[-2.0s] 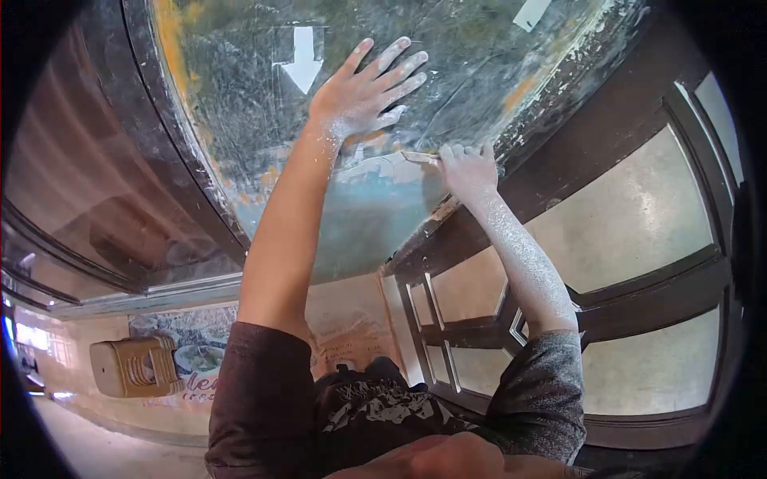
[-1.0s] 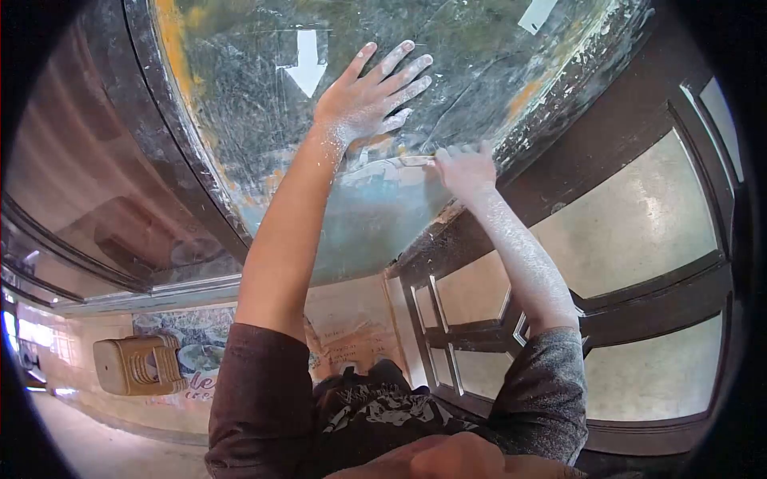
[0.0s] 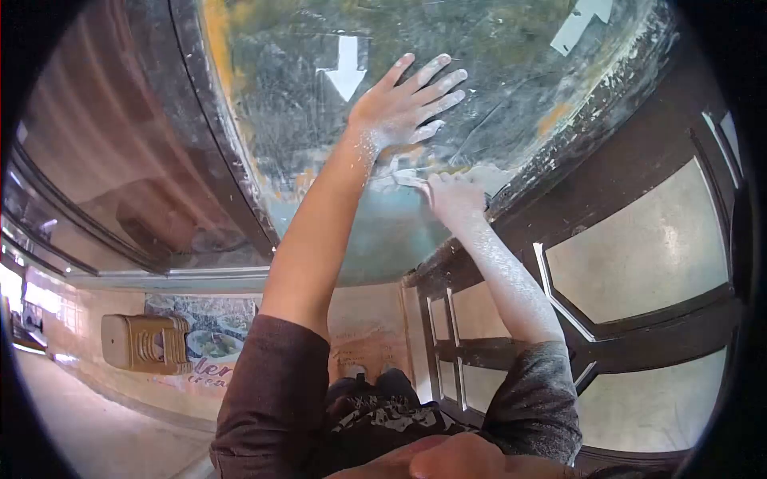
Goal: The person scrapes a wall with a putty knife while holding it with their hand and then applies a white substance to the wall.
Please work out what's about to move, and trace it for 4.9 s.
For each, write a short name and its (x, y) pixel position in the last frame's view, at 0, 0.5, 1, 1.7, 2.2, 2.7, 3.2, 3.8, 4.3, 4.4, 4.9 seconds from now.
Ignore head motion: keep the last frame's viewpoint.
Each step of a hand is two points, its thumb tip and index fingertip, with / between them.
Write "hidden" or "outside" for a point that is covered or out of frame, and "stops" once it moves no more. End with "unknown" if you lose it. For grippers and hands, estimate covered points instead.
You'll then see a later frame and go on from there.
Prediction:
putty knife with red and black handle: (419, 182) (453, 172) (417, 162) (401, 172) (397, 182) (397, 173) (364, 187) (348, 177) (330, 185) (327, 192) (312, 179)
left hand: (436, 121)/(461, 94) (321, 152)/(301, 105) (322, 182)/(315, 111) unknown
right hand: (430, 186)/(437, 182) (462, 179)/(469, 173) (433, 166)/(436, 164) (416, 176)/(415, 174) (415, 184)/(415, 182) (411, 179)/(412, 179) (384, 188)/(389, 189) (366, 184)/(370, 182) (344, 189)/(350, 186) (340, 196)/(344, 194) (328, 189)/(331, 186)

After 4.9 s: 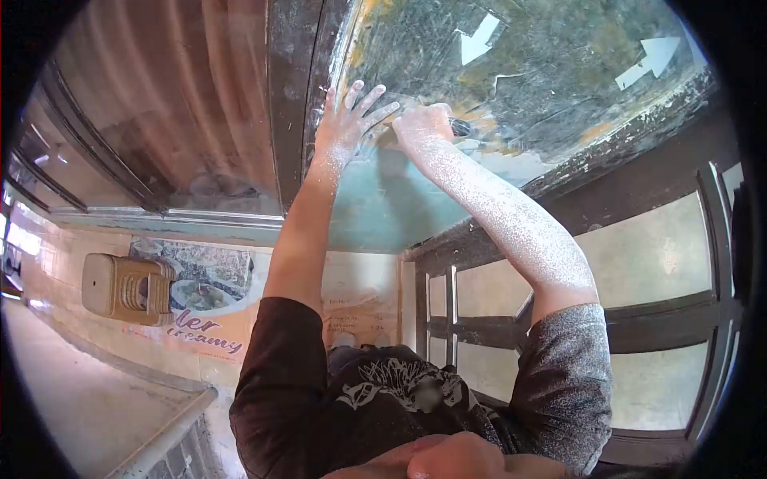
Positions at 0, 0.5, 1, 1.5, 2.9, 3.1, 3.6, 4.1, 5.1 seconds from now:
putty knife with red and black handle: (394, 125) (393, 123) (404, 144) (423, 149) (484, 192) (473, 191) (421, 171) (410, 181) (422, 157)
left hand: (363, 130)/(396, 104) (358, 136)/(397, 103) (365, 131)/(397, 102) (363, 136)/(393, 105) (399, 167)/(394, 109) (477, 228)/(477, 159) (418, 188)/(411, 166) (409, 189)/(395, 184) (425, 161)/(412, 162)
right hand: (410, 137)/(410, 136) (405, 136)/(408, 132) (424, 155)/(424, 153) (437, 158)/(440, 160) (483, 183)/(466, 186) (476, 182)/(464, 173) (547, 124)/(554, 93) (535, 98)/(530, 67) (533, 97)/(529, 65)

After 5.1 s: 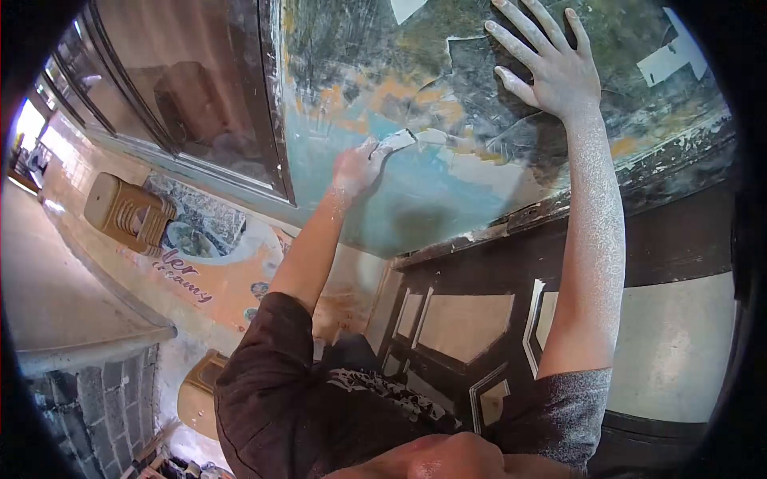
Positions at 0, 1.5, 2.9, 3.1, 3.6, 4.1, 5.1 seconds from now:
putty knife with red and black handle: (386, 146) (408, 154) (417, 160) (412, 152) (428, 153) (436, 153) (461, 162)
left hand: (386, 150)/(376, 150) (408, 158)/(398, 152) (414, 165)/(404, 160) (409, 156)/(398, 152) (427, 156)/(411, 153) (434, 160)/(418, 156) (462, 169)/(449, 161)
right hand: (504, 70)/(492, 24) (504, 68)/(497, 23) (505, 68)/(501, 25) (504, 68)/(501, 25) (507, 68)/(506, 24) (535, 73)/(529, 28) (585, 91)/(573, 45)

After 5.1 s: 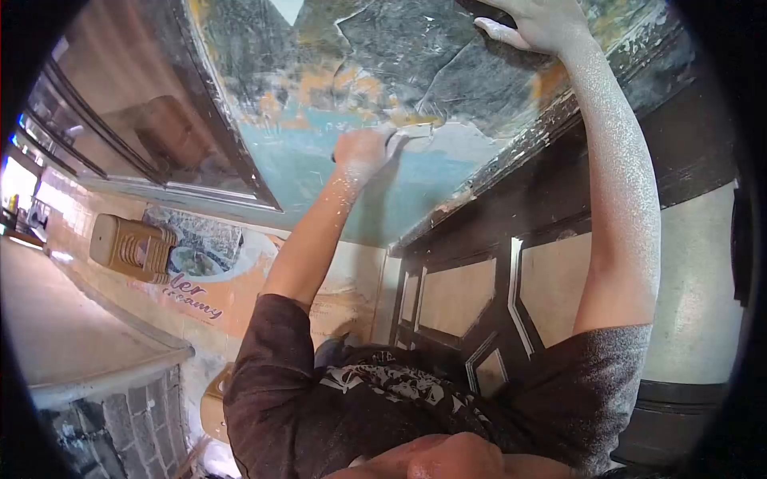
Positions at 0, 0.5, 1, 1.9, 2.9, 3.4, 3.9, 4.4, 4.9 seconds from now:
putty knife with red and black handle: (401, 133) (422, 132) (464, 137) (475, 143) (394, 133) (366, 133) (389, 136) (417, 137) (425, 139)
left hand: (401, 139)/(390, 135) (419, 139)/(405, 136) (455, 144)/(445, 141) (463, 152)/(456, 152) (383, 143)/(374, 140) (359, 138)/(350, 137) (386, 141)/(373, 142) (414, 144)/(402, 141) (424, 144)/(414, 140)

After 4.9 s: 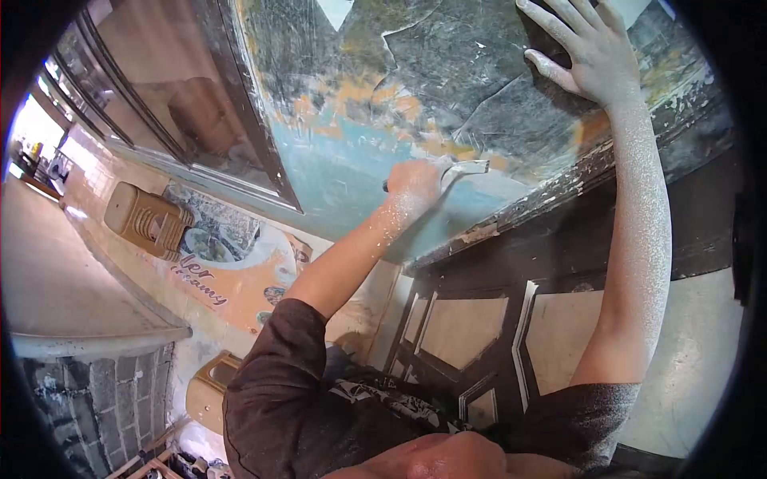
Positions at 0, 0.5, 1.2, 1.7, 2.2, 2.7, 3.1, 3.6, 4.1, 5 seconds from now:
putty knife with red and black handle: (458, 169) (498, 189) (387, 154) (388, 151) (392, 153) (392, 151) (392, 150) (425, 158) (424, 160) (496, 183)
left hand: (456, 174)/(446, 167) (490, 196)/(483, 191) (377, 161)/(370, 157) (381, 157)/(369, 155) (387, 158)/(374, 155) (386, 154)/(374, 152) (385, 153)/(378, 148) (424, 165)/(414, 160) (421, 165)/(406, 163) (493, 189)/(478, 184)

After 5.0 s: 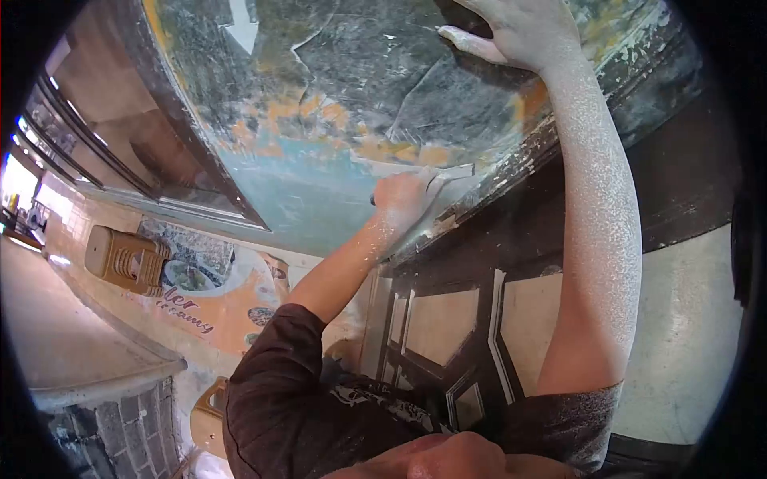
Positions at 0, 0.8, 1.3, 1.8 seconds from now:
putty knife with red and black handle: (443, 175) (385, 177) (422, 179) (425, 193)
left hand: (440, 182)/(426, 179) (379, 182)/(369, 182) (417, 185)/(407, 183) (419, 199)/(409, 197)

